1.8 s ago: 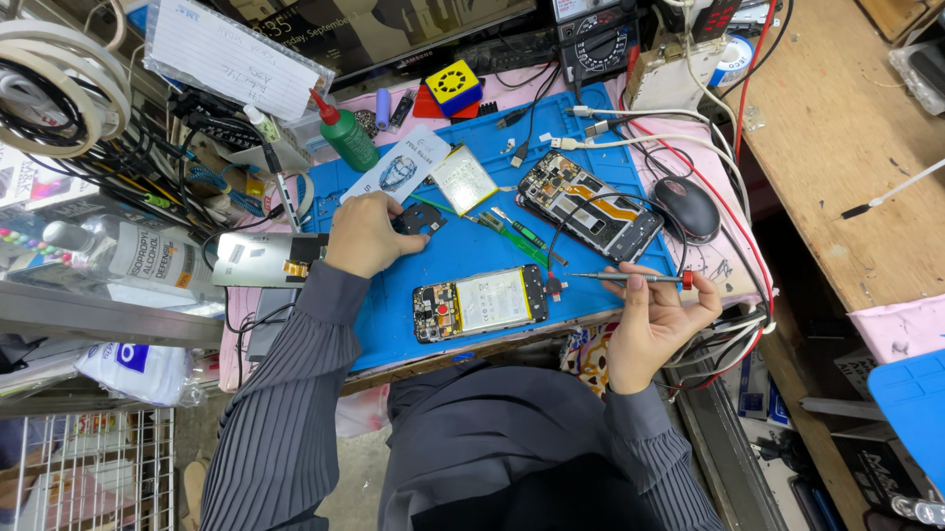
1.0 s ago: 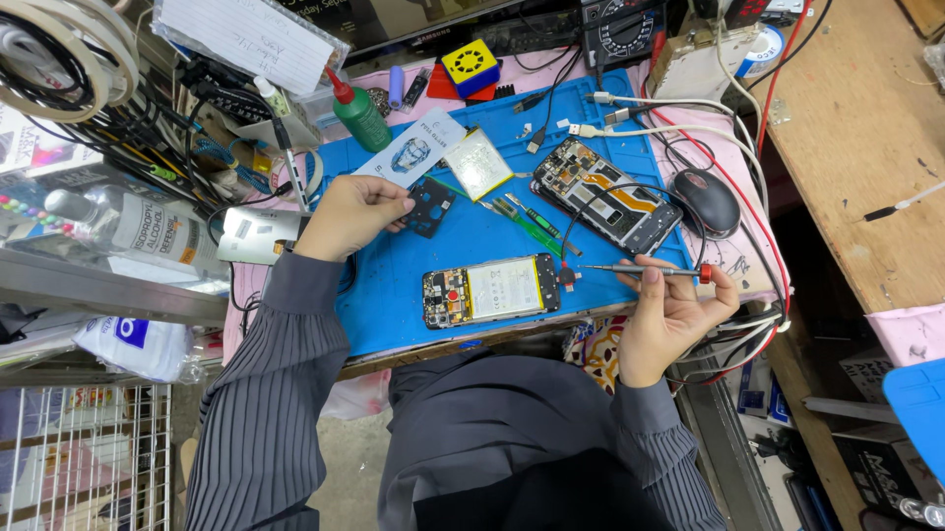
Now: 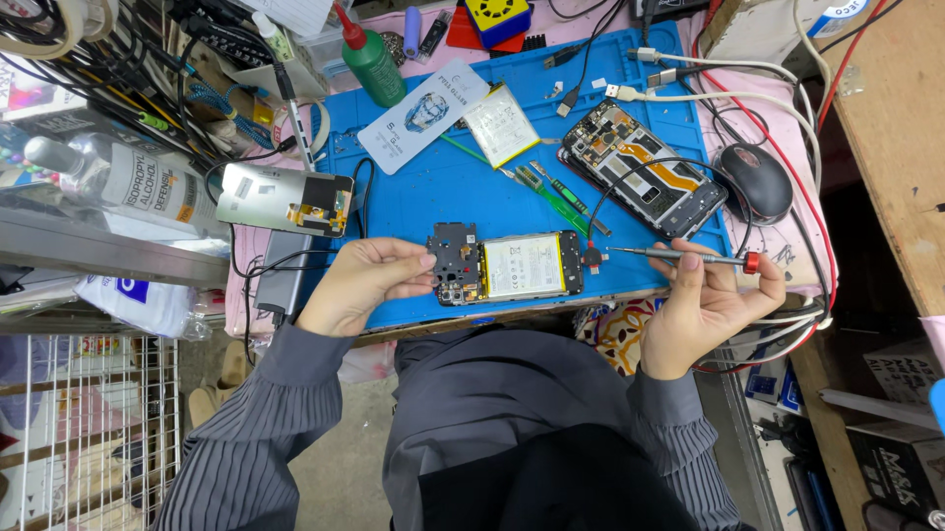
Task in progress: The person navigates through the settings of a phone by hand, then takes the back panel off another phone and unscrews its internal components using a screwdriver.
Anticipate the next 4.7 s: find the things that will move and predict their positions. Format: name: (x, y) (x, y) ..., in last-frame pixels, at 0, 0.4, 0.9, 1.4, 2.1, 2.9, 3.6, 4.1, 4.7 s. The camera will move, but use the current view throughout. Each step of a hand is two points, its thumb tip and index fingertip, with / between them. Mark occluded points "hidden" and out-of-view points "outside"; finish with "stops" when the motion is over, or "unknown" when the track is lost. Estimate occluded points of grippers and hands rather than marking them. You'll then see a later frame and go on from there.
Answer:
black plastic motherboard cover: (453, 254) (459, 270) (459, 271) (460, 271) (462, 272) (462, 273) (457, 278) stops
silver screwdriver with red cap: (687, 257) (686, 255) (685, 255) (683, 257) (680, 257) (657, 243) (437, 207) (378, 220) (378, 220)
left hand: (423, 260)/(430, 258) (431, 279)/(436, 278) (429, 281)/(433, 278) (435, 281)/(430, 285) (461, 309)/(465, 254) (463, 318)/(458, 259) (456, 331)/(439, 299) (457, 331)/(440, 301) (459, 330)/(440, 308)
right hand: (694, 254)/(756, 256) (693, 255)/(757, 257) (693, 256)/(754, 257) (690, 256)/(751, 257) (694, 256)/(757, 257) (675, 240)/(741, 237) (510, 212)/(505, 201) (474, 312)/(446, 260) (475, 311)/(451, 262)

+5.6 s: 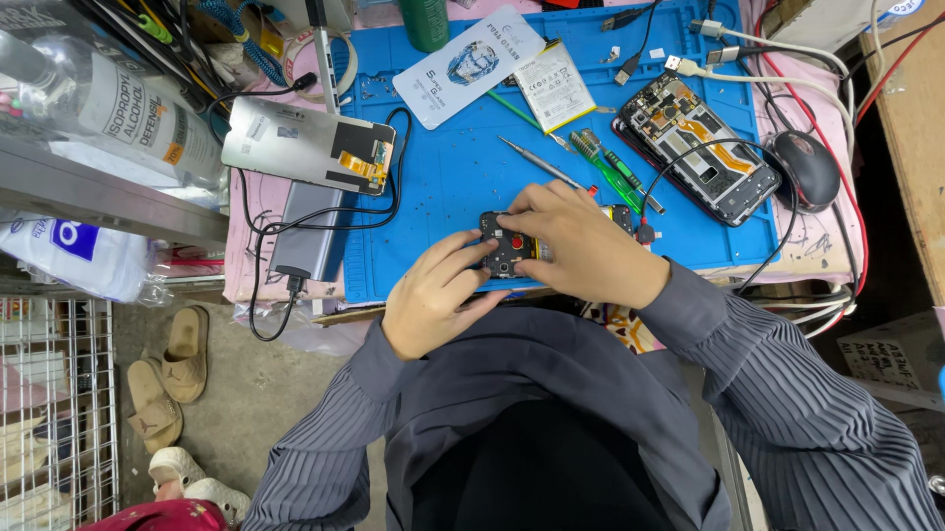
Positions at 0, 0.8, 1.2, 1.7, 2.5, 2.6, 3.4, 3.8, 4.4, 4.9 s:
left hand: (504, 293)/(482, 278) (501, 292)/(488, 252) (503, 295)/(492, 258) (503, 296)/(490, 255) (514, 297)/(493, 244) stops
right hand: (520, 271)/(498, 225) (522, 275)/(503, 222) (527, 272)/(517, 208) (527, 265)/(505, 219) (526, 220)/(525, 217) (526, 218)/(529, 218) (527, 210)/(531, 207) (529, 208)/(532, 202) (519, 218)/(529, 207) (522, 227)/(521, 205)

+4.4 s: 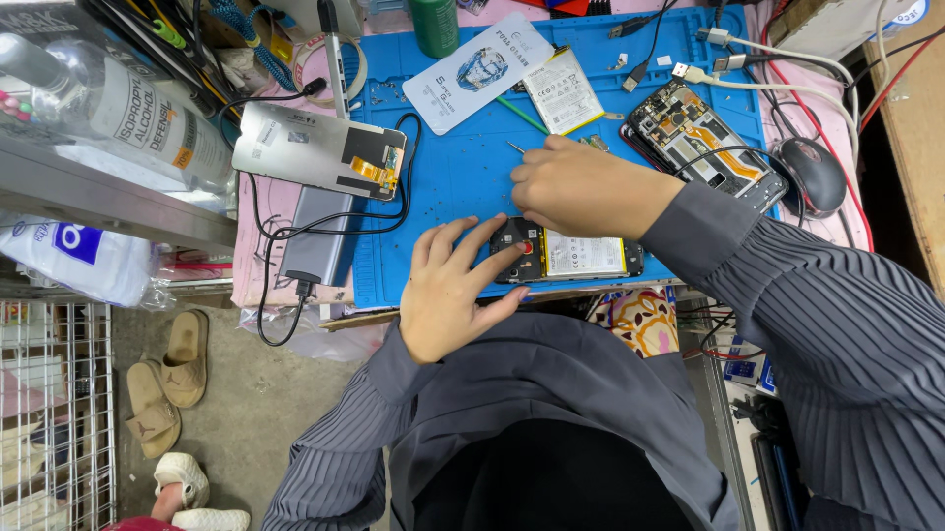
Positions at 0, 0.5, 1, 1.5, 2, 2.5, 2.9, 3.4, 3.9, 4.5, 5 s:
left hand: (524, 292)/(519, 248) (522, 293)/(514, 249) (512, 281)/(510, 245) (514, 283)/(511, 249) (516, 282)/(503, 259) (517, 283)/(509, 244) stops
right hand: (532, 222)/(542, 211) (534, 231)/(534, 208) (564, 209)/(555, 207) (547, 216)/(550, 215) (540, 221)/(549, 209) (546, 209)/(541, 207) (552, 277)/(523, 212) (551, 289)/(522, 203) (552, 290)/(540, 238) stops

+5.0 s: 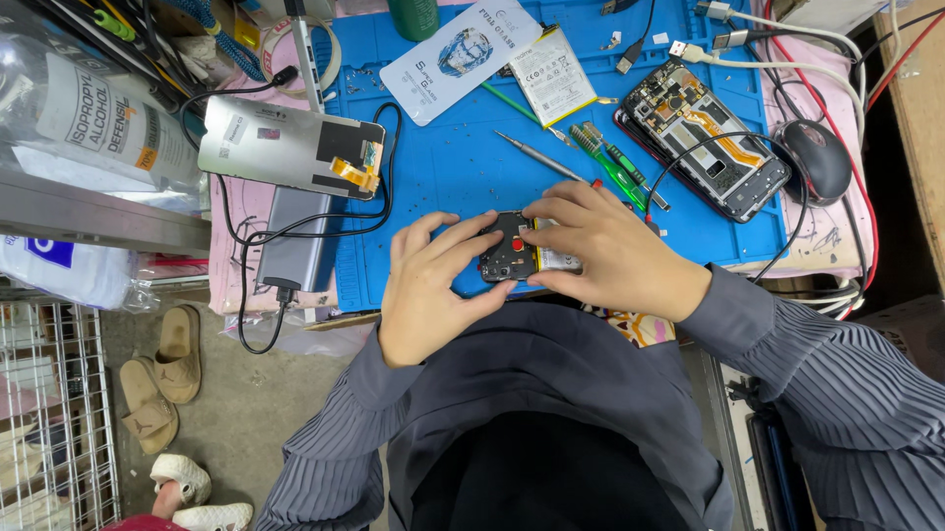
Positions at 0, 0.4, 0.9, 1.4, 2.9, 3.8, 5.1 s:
left hand: (508, 288)/(495, 237) (495, 274)/(498, 236) (494, 279)/(496, 223) (482, 283)/(491, 210) (491, 282)/(484, 212) (515, 290)/(496, 216) (497, 288)/(495, 224)
right hand: (537, 287)/(524, 239) (529, 279)/(527, 242) (529, 281)/(509, 231) (528, 276)/(497, 221) (518, 280)/(492, 219) (531, 269)/(517, 219) (524, 262)/(512, 213)

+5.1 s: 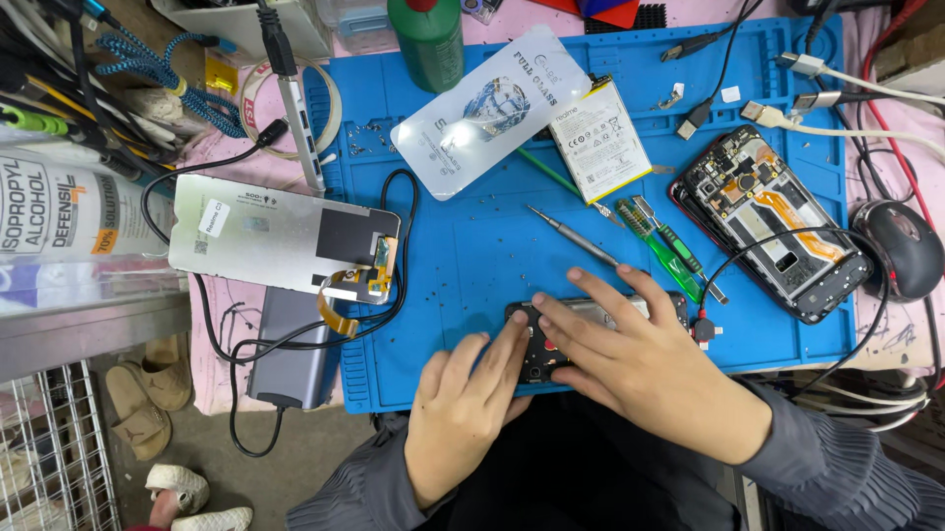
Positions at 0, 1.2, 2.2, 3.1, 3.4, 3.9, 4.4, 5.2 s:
black plastic motherboard cover: (534, 342) (534, 352) (526, 362) (529, 368) (533, 366) (535, 371) (536, 377) (541, 388)
left hand: (521, 388)/(524, 328) (521, 386)/(510, 339) (530, 398)/(495, 318) (524, 386)/(519, 334) (522, 383)/(522, 339) stops
right hand: (557, 382)/(547, 326) (550, 394)/(518, 317) (548, 393)/(513, 321) (564, 387)/(535, 336) (566, 384)/(536, 331) (545, 391)/(538, 333) (546, 395)/(544, 336) (547, 400)/(533, 339)

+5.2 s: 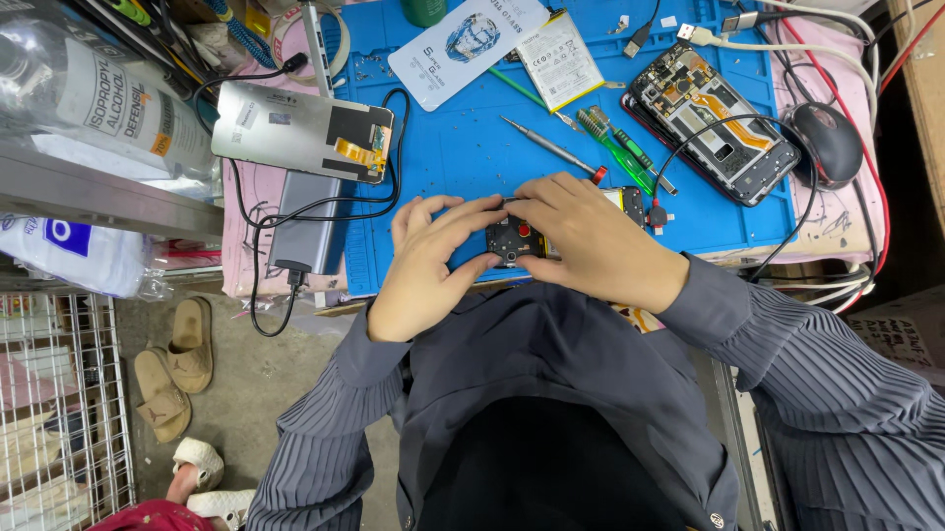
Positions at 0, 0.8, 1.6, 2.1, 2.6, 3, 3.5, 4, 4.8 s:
black plastic motherboard cover: (514, 236) (515, 239) (512, 232) (506, 214) stops
silver screwdriver with red cap: (555, 148) (555, 148) (555, 148) (555, 148) (560, 128) (586, 96) (556, 117) (554, 110) (562, 151)
left hand: (495, 264)/(501, 216) (493, 271)/(498, 208) (494, 281)/(499, 253) (520, 293)/(514, 233) (525, 263)/(523, 209) (529, 261)/(519, 211) (529, 252)/(521, 208) (538, 250)/(520, 208) (542, 252)/(522, 209)
right hand: (525, 268)/(509, 210) (538, 264)/(505, 213) (537, 267)/(515, 240) (608, 165)/(600, 137) (578, 145)/(561, 118) (616, 118)/(608, 88) (553, 118)/(552, 110) (540, 112)/(538, 96) (553, 156)/(548, 141)

